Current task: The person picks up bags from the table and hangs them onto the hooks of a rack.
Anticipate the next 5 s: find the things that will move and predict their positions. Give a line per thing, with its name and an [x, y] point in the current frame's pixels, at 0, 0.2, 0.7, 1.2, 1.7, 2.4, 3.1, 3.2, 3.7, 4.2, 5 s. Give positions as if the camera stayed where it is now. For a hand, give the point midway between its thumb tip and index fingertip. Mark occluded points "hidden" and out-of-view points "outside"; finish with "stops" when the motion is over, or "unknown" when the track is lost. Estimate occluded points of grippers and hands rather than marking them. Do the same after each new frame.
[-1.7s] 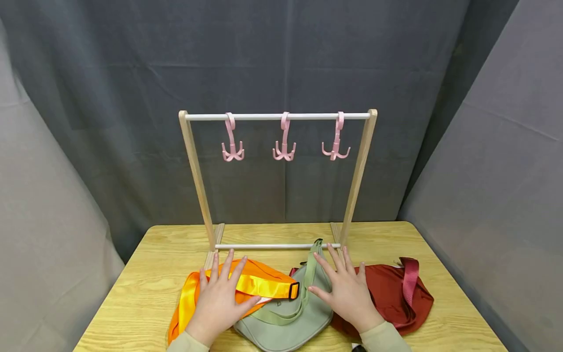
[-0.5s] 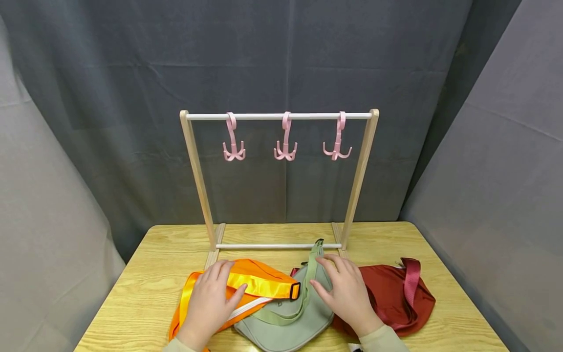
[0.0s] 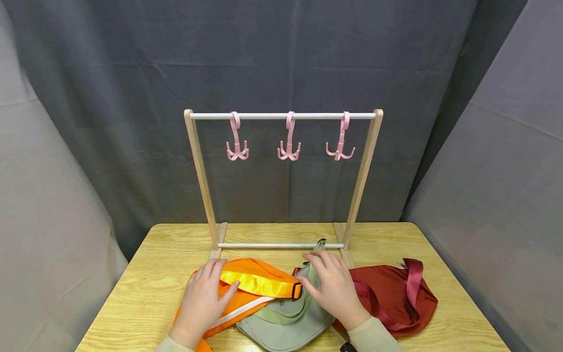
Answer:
left hand: [243, 270] [239, 271] [231, 274] [223, 277] [214, 280] [206, 285] [204, 293] [204, 294] [202, 297] stops
right hand: [309, 265] [302, 265] [286, 270] [275, 272] [269, 272] [257, 278] [254, 282] [255, 283] [257, 283] stops

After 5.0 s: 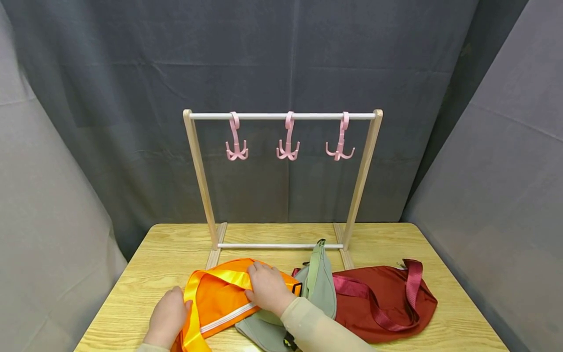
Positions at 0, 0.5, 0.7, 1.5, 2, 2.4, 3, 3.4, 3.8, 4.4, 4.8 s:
left hand: [198, 297] [196, 293] [196, 291] [194, 284] [195, 281] [197, 280] [201, 277] [202, 278] [204, 277] [207, 276] [209, 277]
right hand: [257, 279] [258, 279] [258, 279] [261, 274] [263, 272] [261, 271] [256, 270] [255, 270] [252, 269] [250, 266] [250, 264]

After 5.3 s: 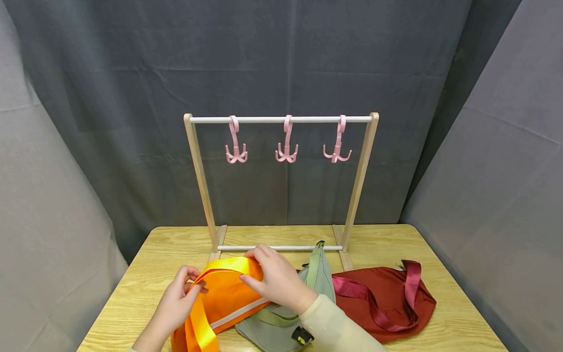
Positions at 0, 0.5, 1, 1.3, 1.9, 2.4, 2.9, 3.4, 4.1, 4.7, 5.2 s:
left hand: [214, 276] [217, 277] [219, 273] [220, 271] [223, 268] [222, 263] [220, 256] [219, 252] [218, 245] [218, 238] [216, 230]
right hand: [252, 265] [256, 263] [258, 262] [258, 262] [256, 261] [258, 257] [259, 251] [259, 245] [261, 237] [261, 231] [260, 224]

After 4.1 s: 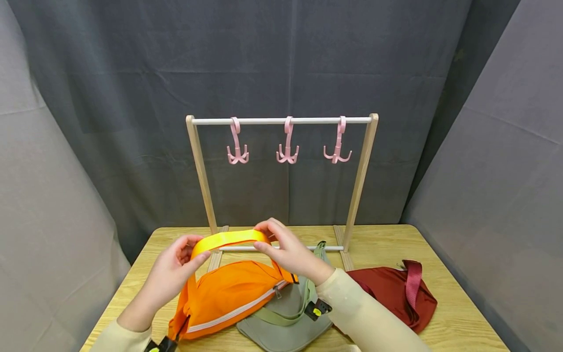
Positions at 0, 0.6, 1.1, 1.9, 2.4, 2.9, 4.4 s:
left hand: [219, 245] [219, 238] [218, 230] [218, 219] [220, 211] [221, 200] [221, 178]
right hand: [262, 237] [262, 231] [261, 224] [261, 216] [262, 210] [262, 201] [260, 185]

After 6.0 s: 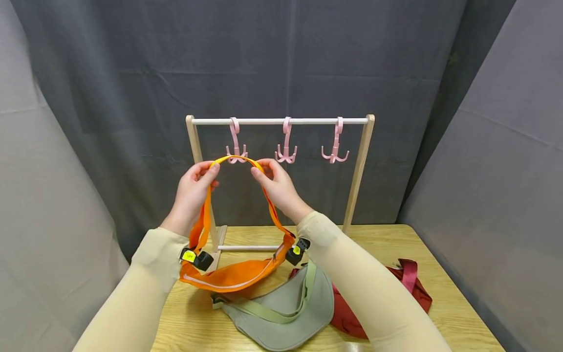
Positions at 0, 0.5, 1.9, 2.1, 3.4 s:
orange waist bag: [235, 276] [235, 274] [233, 269] [234, 268] [233, 263]
left hand: [228, 165] [228, 163] [226, 158] [226, 157] [222, 153]

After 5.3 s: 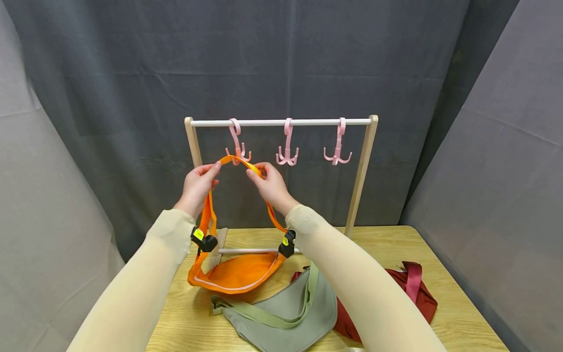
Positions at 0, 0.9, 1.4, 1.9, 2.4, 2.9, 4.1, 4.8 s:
left hand: [229, 166] [233, 172] [236, 176] [235, 175] [231, 173] [226, 177] [237, 202] [246, 215]
right hand: [260, 170] [258, 173] [259, 176] [263, 175] [267, 174] [269, 180] [276, 198] [279, 208]

